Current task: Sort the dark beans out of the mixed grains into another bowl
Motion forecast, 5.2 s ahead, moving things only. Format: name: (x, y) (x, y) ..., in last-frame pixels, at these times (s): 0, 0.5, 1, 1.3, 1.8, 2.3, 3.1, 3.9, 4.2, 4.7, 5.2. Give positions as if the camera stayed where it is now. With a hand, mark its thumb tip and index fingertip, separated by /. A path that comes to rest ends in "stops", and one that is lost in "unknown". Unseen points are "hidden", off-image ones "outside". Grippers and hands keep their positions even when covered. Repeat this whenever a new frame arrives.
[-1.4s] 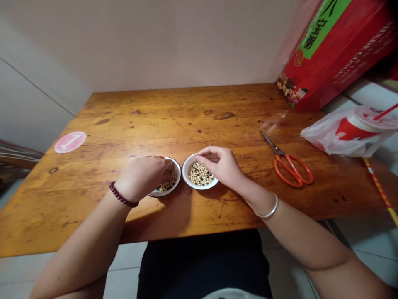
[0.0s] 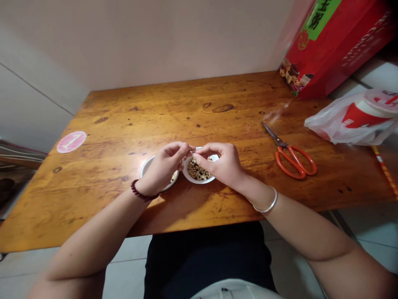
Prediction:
left hand: (191, 145)/(188, 158) (193, 146)/(192, 154) (192, 151)/(193, 151) (192, 152)/(192, 152) (191, 152)/(192, 153) (189, 144)/(188, 152) (191, 146)/(194, 149) (192, 147)/(193, 148) (192, 148)/(193, 149) (192, 150)/(191, 149) (191, 153)/(191, 155)
right hand: (193, 156)/(193, 157) (193, 156)/(192, 157) (189, 156)/(192, 152) (188, 157)/(190, 153) (190, 156)/(191, 153) (194, 151)/(194, 147) (195, 157)/(196, 160) (195, 156)/(197, 159) (195, 155)/(197, 158) (190, 156)/(192, 154) (187, 158)/(191, 155)

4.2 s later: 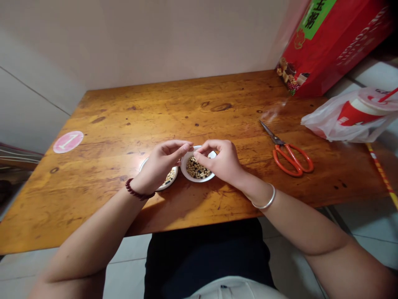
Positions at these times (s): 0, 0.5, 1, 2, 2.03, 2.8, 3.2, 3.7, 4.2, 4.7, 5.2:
left hand: (190, 147)/(191, 148) (191, 149)/(189, 148) (190, 152)/(190, 154) (159, 171)/(163, 165) (160, 171)/(163, 166) (166, 166)/(167, 169) (188, 151)/(187, 152) (190, 151)/(190, 156) (189, 151)/(189, 154) stops
right hand: (194, 154)/(195, 157) (188, 154)/(190, 153) (185, 157)/(189, 154) (190, 153)/(191, 153) (190, 153)/(190, 153) (192, 155)/(192, 155) (194, 155)/(192, 157) (195, 158)/(195, 160) (196, 157)/(195, 159) (195, 157)/(195, 160) (193, 157)/(193, 159)

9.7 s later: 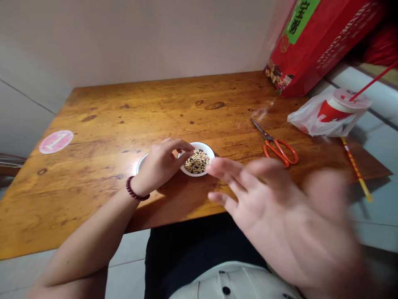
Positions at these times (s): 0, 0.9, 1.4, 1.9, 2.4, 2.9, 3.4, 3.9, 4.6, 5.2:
left hand: (193, 153)/(192, 152) (189, 148)/(187, 144) (192, 148)/(189, 145) (194, 148)/(193, 145) (196, 150)/(192, 145) (196, 151)/(191, 146) (195, 148)/(193, 146) (191, 143)/(191, 146) (191, 148)/(189, 149) (162, 169)/(160, 168)

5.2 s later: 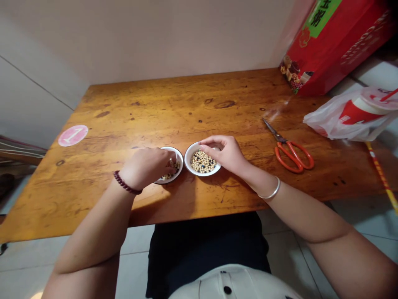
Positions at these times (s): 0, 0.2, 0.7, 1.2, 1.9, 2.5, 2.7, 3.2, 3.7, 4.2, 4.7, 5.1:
small dark bean: hidden hidden (186, 148) (198, 147) (198, 146) (198, 145) (198, 145) (199, 144) (200, 143) (200, 143) (200, 145) (199, 141)
left hand: (169, 165)/(167, 165) (171, 162)/(165, 167) (186, 151)/(185, 151) (200, 151)/(198, 149) (200, 148)/(199, 148) (199, 148)/(198, 146) (198, 148)/(197, 147) (196, 147)/(196, 147) (201, 149)/(195, 136) (201, 148)/(195, 140) (202, 149)/(196, 143) (199, 144)/(197, 142)
right hand: (199, 148)/(198, 146) (200, 149)/(199, 146) (199, 150)/(199, 149) (199, 151)/(199, 152) (201, 150)/(200, 151) (195, 152)/(200, 146) (196, 153)/(202, 143) (196, 153)/(195, 148) (201, 149)/(202, 150) (202, 151)/(203, 153) (201, 151)/(203, 154) (197, 150)/(200, 150)

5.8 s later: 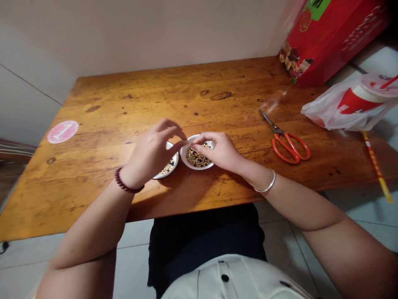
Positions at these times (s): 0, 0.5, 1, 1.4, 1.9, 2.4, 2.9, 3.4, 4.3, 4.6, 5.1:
left hand: (182, 144)/(181, 140) (163, 163)/(159, 162) (166, 158)/(157, 165) (163, 154)/(161, 161) (191, 144)/(192, 143) (191, 142)/(191, 143) (190, 142)/(192, 141) (188, 142)/(192, 141) (182, 144)/(189, 142) (181, 144)/(189, 143) (181, 138)/(184, 130)
right hand: (193, 146)/(192, 145) (198, 133)/(200, 132) (195, 140)/(196, 139) (194, 144)/(194, 142) (192, 147)/(194, 147) (193, 148)/(194, 149) (194, 146)/(195, 147) (194, 146)/(197, 148) (194, 146)/(197, 148) (192, 146)/(194, 146) (192, 144)/(190, 138)

